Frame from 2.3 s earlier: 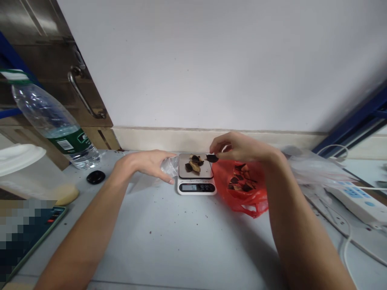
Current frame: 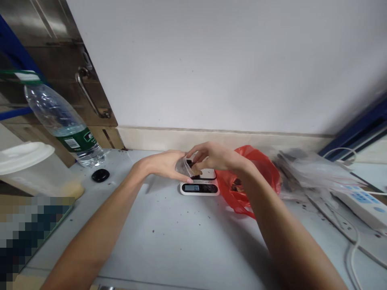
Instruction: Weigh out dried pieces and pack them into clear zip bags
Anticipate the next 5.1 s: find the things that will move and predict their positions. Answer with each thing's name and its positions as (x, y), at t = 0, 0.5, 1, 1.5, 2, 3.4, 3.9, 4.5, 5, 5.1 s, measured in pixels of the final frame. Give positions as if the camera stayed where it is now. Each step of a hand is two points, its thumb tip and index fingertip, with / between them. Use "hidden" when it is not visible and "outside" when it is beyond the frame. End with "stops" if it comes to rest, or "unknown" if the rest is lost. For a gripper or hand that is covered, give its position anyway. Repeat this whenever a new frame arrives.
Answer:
clear zip bag: (181, 168) (182, 169) (179, 165) (172, 160) (180, 165) (197, 170) (197, 170) (198, 171) (196, 166) (196, 166)
bunch of brown dried pieces: (195, 168) (192, 171) (183, 165) (174, 164) (182, 171) (196, 163) stops
small dark dried piece: (191, 167) (191, 167) (191, 167) (191, 167) hidden (220, 143) (224, 143) stops
left hand: (193, 183)/(191, 166) (190, 184)/(188, 169) (190, 181)/(190, 168) (184, 161)/(186, 140) (178, 165)/(187, 122) (170, 164)/(197, 151) (182, 157)/(189, 150) (185, 181)/(192, 170) (174, 173)/(179, 170) (173, 171)/(177, 170)
right hand: (193, 169)/(184, 162) (200, 175)/(196, 167) (187, 166)/(192, 159) (185, 162)/(181, 160) (180, 142)/(186, 146) (221, 147)/(219, 148) (223, 148)/(229, 149) (222, 147)/(229, 149) (224, 147)/(228, 150) (225, 150)/(228, 151)

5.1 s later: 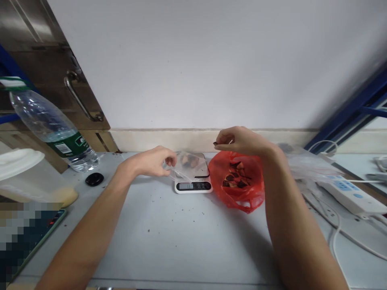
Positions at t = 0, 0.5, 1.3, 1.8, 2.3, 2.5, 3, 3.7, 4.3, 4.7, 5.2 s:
clear zip bag: (189, 165) (192, 161) (194, 156) (192, 154) (185, 151) (186, 147) (201, 171) (299, 156) (304, 154) stops
bunch of brown dried pieces: (190, 161) (188, 168) (195, 170) (190, 165) (179, 164) (180, 158) (196, 182) hidden hidden hidden hidden
small dark dried piece: (215, 143) (208, 147) hidden hidden hidden hidden hidden hidden hidden hidden hidden
left hand: (166, 171)/(171, 170) (185, 148)/(184, 153) (178, 138)/(176, 142) (186, 137)/(186, 140) (172, 128)/(173, 136) (170, 128)/(171, 136) (218, 145)/(217, 147) (248, 179)/(247, 176) (252, 168)/(248, 168) (230, 157)/(222, 165) (189, 168)/(191, 173)
right hand: (216, 148)/(219, 149) (205, 155)/(204, 149) (201, 143)/(211, 141) (190, 138)/(189, 144) (201, 136)/(203, 140) (206, 133)/(212, 139) (212, 166)/(212, 176) (280, 168)/(277, 145) (284, 139)/(284, 131) (271, 135)/(291, 151) (232, 161)/(243, 172)

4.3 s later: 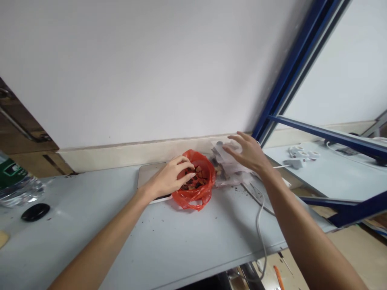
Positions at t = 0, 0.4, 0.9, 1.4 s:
left hand: (195, 174)/(196, 173) (178, 167)/(175, 175) (150, 182)/(152, 186) (143, 183)/(151, 178)
right hand: (221, 146)/(222, 139) (204, 146)/(218, 157) (184, 169)/(193, 178) (186, 178)/(171, 166)

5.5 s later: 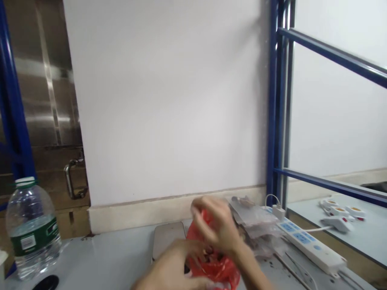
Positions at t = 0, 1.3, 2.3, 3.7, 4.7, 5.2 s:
clear zip bag: (253, 213) (220, 223) (178, 224) (193, 205) (209, 211) (216, 204)
bunch of brown dried pieces: hidden (211, 213) (181, 232) (185, 212) hidden hidden
right hand: (195, 207)/(192, 214) (216, 204)/(218, 198) (186, 226)/(195, 221) (198, 221)/(189, 191) (223, 225)/(217, 210) (223, 225)/(223, 224)

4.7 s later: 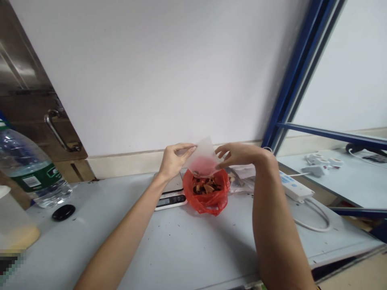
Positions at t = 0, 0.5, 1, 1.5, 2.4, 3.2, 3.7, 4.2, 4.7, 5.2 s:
clear zip bag: (203, 158) (210, 152) (213, 150) (181, 166) (132, 194) (135, 200) (140, 198) stops
clear zip bag: (243, 170) (243, 170) (243, 170) (243, 170) (243, 170) (243, 170) (243, 170) (243, 170) (246, 163) (212, 172)
left hand: (197, 148)/(197, 147) (195, 149)/(190, 133) (191, 147)/(186, 133) (174, 153)/(173, 152) (130, 179)/(131, 180) (140, 200)/(150, 186) (138, 197)/(149, 185) (156, 180)/(158, 178) (184, 176)/(186, 173) (189, 149)/(189, 145)
right hand: (216, 168)/(211, 158) (216, 168)/(215, 168) (217, 164)/(218, 165) (186, 153)/(192, 153) (122, 219)/(125, 208) (125, 232)/(128, 221) (152, 203)/(142, 200) (235, 153)/(232, 147) (245, 157)/(241, 155) (214, 155)/(211, 151)

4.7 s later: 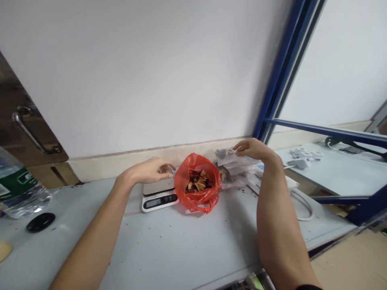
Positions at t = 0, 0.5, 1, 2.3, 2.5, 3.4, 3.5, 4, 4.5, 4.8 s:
clear zip bag: (236, 160) (201, 171) (173, 159) (160, 169) (160, 168) (170, 165) (170, 156) (181, 153) (193, 160) (197, 162)
bunch of brown dried pieces: hidden (186, 176) (162, 160) (158, 177) (159, 177) (170, 174) (166, 167) (169, 152) (194, 172) hidden
left hand: (174, 176)/(177, 173) (178, 148)/(179, 144) (159, 151)/(157, 136) (165, 169)/(166, 176) (166, 169)/(168, 175) (167, 154)/(167, 158) (163, 145)/(164, 146) (171, 145)/(166, 142) (189, 148)/(189, 148) (194, 152)/(197, 152)
right hand: (235, 154)/(232, 152) (203, 153)/(200, 149) (190, 156)/(198, 159) (166, 168)/(169, 164) (170, 168)/(175, 160) (174, 168)/(168, 160) (174, 167)/(169, 149) (207, 162)/(211, 167) (205, 166)/(203, 158) (206, 170)/(206, 164)

